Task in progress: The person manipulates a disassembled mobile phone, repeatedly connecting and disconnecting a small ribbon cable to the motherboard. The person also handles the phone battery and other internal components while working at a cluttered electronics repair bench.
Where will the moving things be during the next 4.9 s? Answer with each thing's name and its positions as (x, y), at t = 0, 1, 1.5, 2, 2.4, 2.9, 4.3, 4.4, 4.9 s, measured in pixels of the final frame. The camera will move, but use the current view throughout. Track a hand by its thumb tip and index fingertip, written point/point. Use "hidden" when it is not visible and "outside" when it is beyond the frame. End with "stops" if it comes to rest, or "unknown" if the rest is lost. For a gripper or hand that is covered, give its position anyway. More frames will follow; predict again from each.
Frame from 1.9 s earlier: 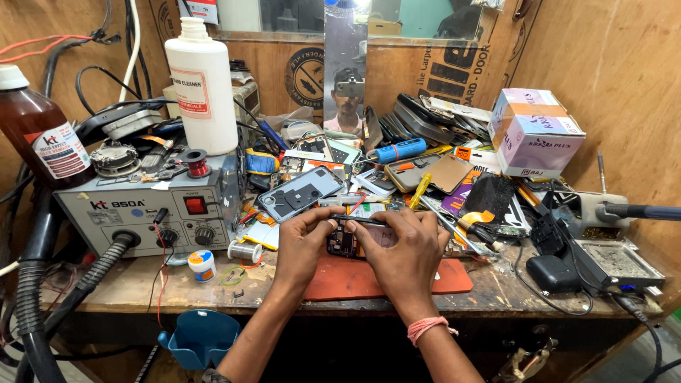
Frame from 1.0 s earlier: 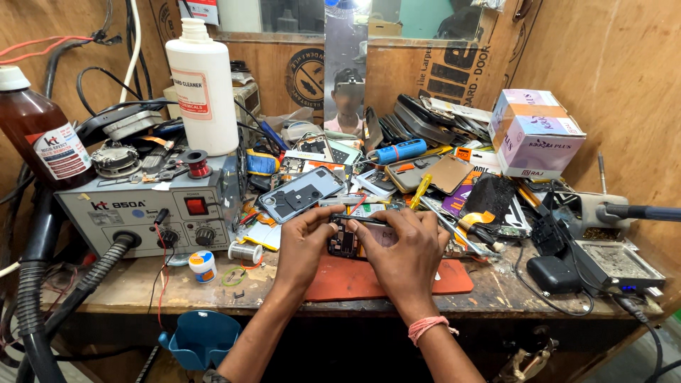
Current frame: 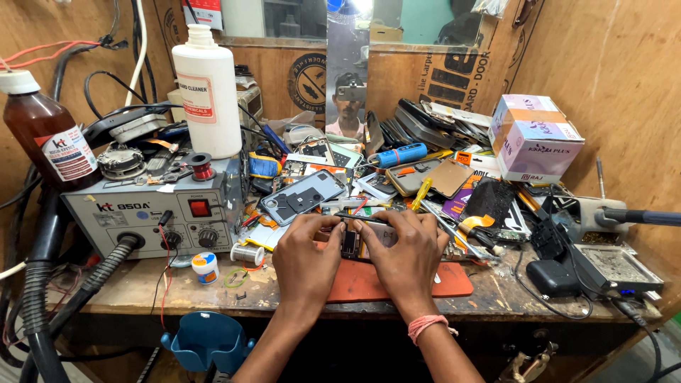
opened phone with exposed battery: (371, 240) (372, 241) (363, 216) (335, 210) (327, 214) (353, 226) (390, 209) (390, 209) (368, 232)
left hand: (340, 227)/(336, 220) (359, 240)/(350, 213) (348, 223)/(345, 205) (342, 219)/(338, 209) (326, 215)/(329, 207) (349, 222)/(358, 215) (373, 231)/(363, 222) (376, 232)/(370, 222) (347, 223)/(351, 212)
right hand: (357, 228)/(377, 218) (370, 236)/(370, 220) (410, 228)/(419, 202) (442, 227)/(444, 215) (399, 221)/(397, 215) (371, 239)/(375, 225) (395, 230)/(399, 211) (394, 231)/(398, 210) (401, 222)/(402, 202)

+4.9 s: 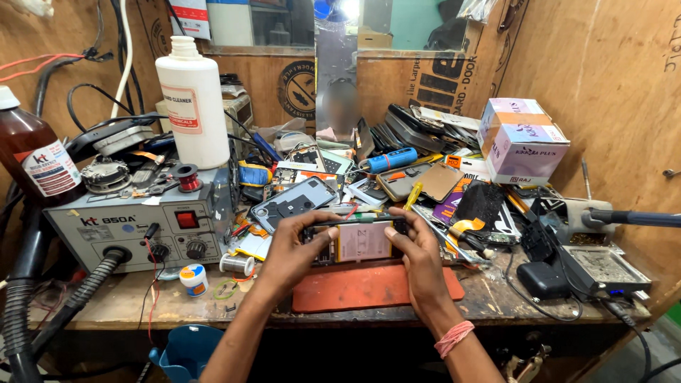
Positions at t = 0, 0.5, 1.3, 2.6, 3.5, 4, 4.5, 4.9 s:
left hand: (337, 232)/(341, 221) (359, 238)/(356, 218) (357, 239)/(358, 230) (333, 244)/(334, 219) (331, 238)/(333, 229) stops
right hand: (391, 230)/(391, 209) (394, 226)/(390, 222) (384, 228)/(387, 224) (371, 235)/(383, 227) (371, 233)/(381, 228) (381, 228)/(383, 229) (377, 232)/(379, 229) (368, 231)/(371, 229)

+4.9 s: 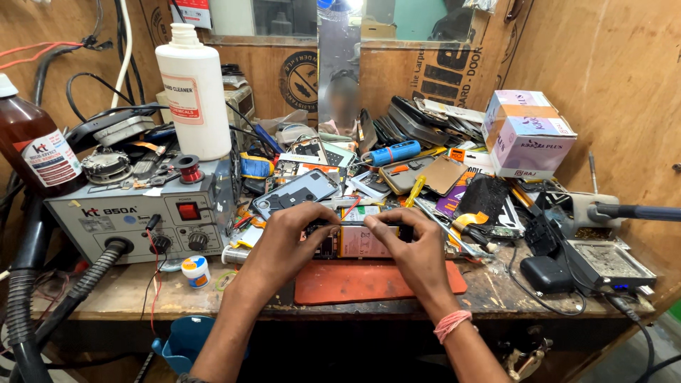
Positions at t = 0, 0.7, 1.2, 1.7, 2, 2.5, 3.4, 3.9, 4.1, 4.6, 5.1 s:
opened phone with exposed battery: (359, 239) (355, 242) (352, 243) (358, 236) (358, 229) (358, 222) (355, 233) (356, 229) (357, 228) stops
left hand: (334, 229)/(335, 219) (332, 230)/(334, 221) (332, 238)/(332, 223) (343, 230)/(342, 211) (343, 205)/(339, 186) (353, 200)/(351, 178) (342, 195)/(347, 181) (352, 196)/(355, 177) (354, 196)/(356, 176) (355, 193)/(358, 175) (353, 189)/(356, 172)
right hand: (371, 222)/(373, 220) (361, 230)/(370, 223) (349, 231)/(369, 227) (353, 218)/(364, 215) (363, 200)/(362, 205) (365, 191)/(361, 182) (357, 200)/(354, 190) (365, 196)/(360, 186) stops

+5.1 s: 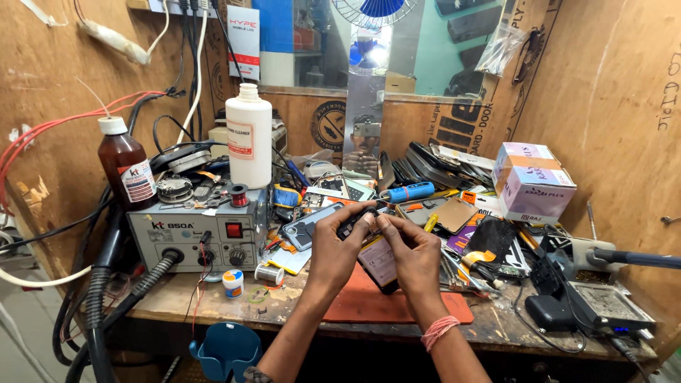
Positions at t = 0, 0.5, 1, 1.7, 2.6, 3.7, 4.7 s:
left hand: (371, 216)/(374, 202) (370, 217)/(372, 203) (366, 216)/(373, 207) (370, 218)/(375, 206) (366, 217)/(374, 207) (372, 218)/(379, 208) (382, 218)/(387, 199)

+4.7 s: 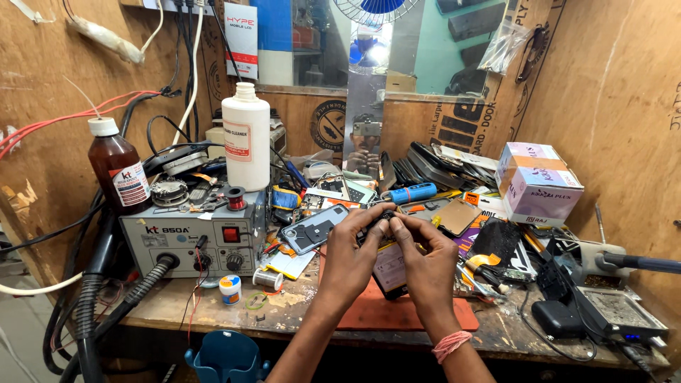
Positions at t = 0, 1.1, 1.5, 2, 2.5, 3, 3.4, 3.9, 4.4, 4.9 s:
left hand: (386, 222)/(391, 203) (386, 221)/(392, 205) (387, 222)/(394, 206) (387, 223)/(395, 206) (388, 222)/(396, 206) (390, 224)/(397, 206) (393, 224)/(402, 209) (398, 222)/(406, 206) (394, 227)/(389, 203) (387, 236)/(386, 230)
right hand: (395, 224)/(393, 214) (398, 225)/(395, 217) (399, 227)/(398, 215) (400, 227)/(399, 216) (400, 225)/(398, 215) (400, 223)/(400, 215) (402, 224)/(402, 216) (409, 222)/(407, 216) (410, 234)/(402, 226) (413, 251)/(403, 247)

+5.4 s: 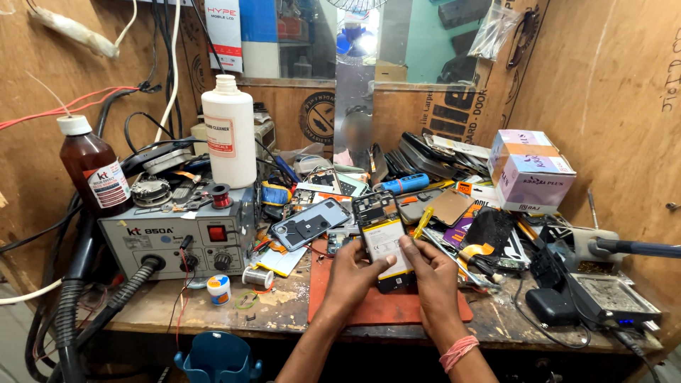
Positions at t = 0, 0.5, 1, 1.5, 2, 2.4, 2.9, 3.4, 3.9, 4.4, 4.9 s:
opened phone with exposed battery: (384, 240) (381, 259) (366, 276) (367, 276) (371, 270) (390, 257) (372, 267) (367, 280) (365, 280) (369, 280) (366, 274)
black motherboard cover plate: (313, 224) (313, 224) (313, 224) (324, 209) (335, 194) (364, 277) hidden hidden hidden hidden hidden
left hand: (392, 259)/(387, 245) (334, 226)/(329, 220) (308, 233)/(329, 213) (312, 213)/(322, 205) (321, 197)/(313, 185) (348, 261)/(346, 252) (325, 257)/(329, 246) (321, 246)/(320, 237) (331, 250)/(333, 244) stops
right hand: (408, 244)/(399, 241) (400, 254)/(393, 248) (385, 267)/(386, 257) (380, 273)/(385, 257) (382, 268)/(397, 259) (407, 253)/(413, 249) (385, 264)/(397, 256) (380, 270)/(394, 260) (389, 263)/(388, 260) (403, 255)/(390, 250) (346, 297)/(378, 253)

